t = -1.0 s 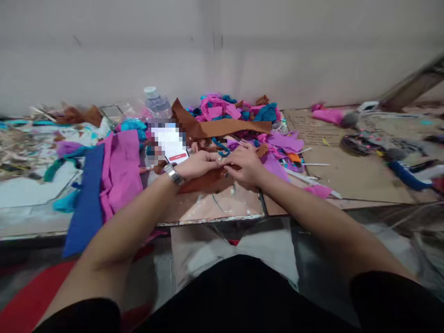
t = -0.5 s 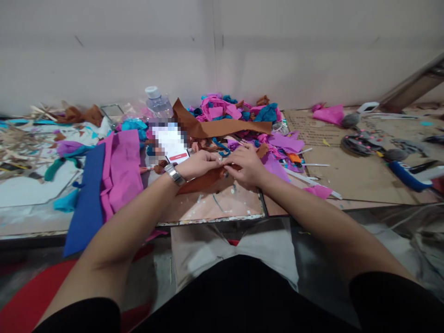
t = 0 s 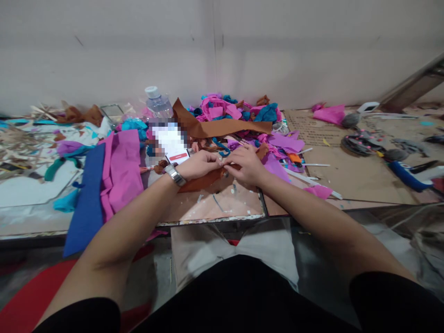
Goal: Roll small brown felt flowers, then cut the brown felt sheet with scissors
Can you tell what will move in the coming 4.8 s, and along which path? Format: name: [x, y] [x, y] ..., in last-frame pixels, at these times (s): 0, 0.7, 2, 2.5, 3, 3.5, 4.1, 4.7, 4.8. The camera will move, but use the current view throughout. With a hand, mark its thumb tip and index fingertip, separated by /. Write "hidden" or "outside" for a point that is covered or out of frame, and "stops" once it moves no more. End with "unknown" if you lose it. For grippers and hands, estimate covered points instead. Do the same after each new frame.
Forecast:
small brown felt strip: [212, 178] [215, 177] [221, 173] [222, 172] stops

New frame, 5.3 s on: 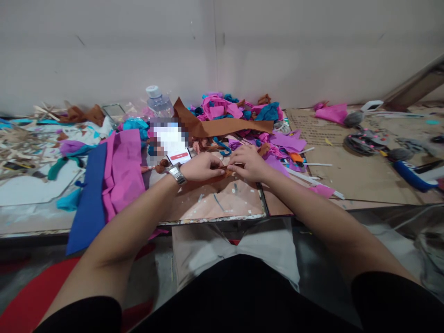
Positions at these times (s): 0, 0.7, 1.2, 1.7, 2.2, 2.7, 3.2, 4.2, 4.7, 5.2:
small brown felt strip: [225, 172] [217, 180] [210, 181] [210, 182] [211, 182] [223, 173] [224, 172] [218, 175] [219, 172] [222, 174]

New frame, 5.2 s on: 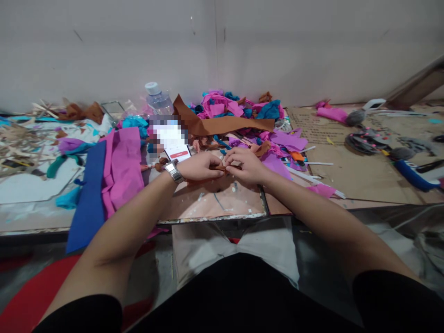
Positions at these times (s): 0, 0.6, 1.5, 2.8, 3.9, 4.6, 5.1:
small brown felt strip: [222, 173] [224, 170] [223, 168] [216, 176] [213, 180] stops
left hand: [223, 174]/[215, 176] [225, 172]/[218, 176] [224, 165]/[218, 172] stops

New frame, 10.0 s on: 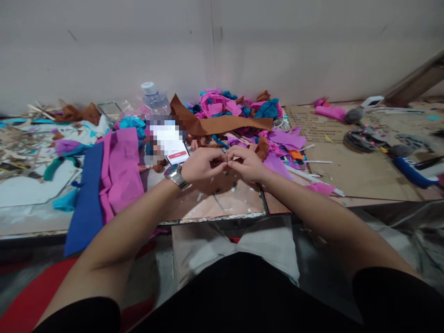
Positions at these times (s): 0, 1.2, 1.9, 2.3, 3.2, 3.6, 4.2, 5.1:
small brown felt strip: [224, 166] [223, 169] [223, 157] [220, 146] [222, 139] [222, 140] [222, 143] [224, 155]
left hand: [226, 164]/[225, 165] [224, 166]/[219, 172] [219, 163]/[217, 161] [214, 145]/[211, 135] [207, 132]/[201, 132] [209, 136]/[207, 130] [213, 139]/[211, 140] [219, 155]/[223, 151]
right hand: [228, 163]/[230, 165] [226, 164]/[228, 166] [232, 153]/[234, 157] [237, 145]/[239, 150] [241, 139]/[242, 145] [241, 140]/[242, 146] [237, 143]/[240, 150] [230, 152]/[233, 157]

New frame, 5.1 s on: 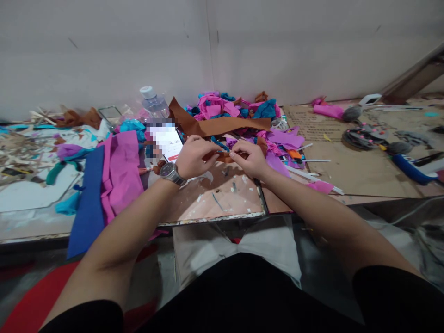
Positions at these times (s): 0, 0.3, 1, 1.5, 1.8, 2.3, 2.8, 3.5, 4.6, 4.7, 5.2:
small brown felt strip: [223, 156] [223, 157] [222, 161] [222, 161] [223, 162] [222, 162] [223, 165] [221, 170] [210, 178] stops
left hand: [218, 156]/[222, 152] [213, 153]/[219, 152] [211, 162]/[216, 164] [222, 165]/[210, 166] [221, 163]/[221, 161] [213, 161]/[215, 163] [221, 164]/[222, 167] [223, 168]/[218, 176] [225, 168]/[224, 175] [225, 167]/[223, 175] [225, 164]/[223, 173]
right hand: [229, 153]/[232, 158] [229, 153]/[232, 158] [226, 158]/[229, 162] [227, 157]/[230, 161] [227, 158]/[229, 161] [227, 158]/[230, 161] [225, 162]/[227, 164] [224, 165]/[226, 169] [224, 164]/[222, 165] stops

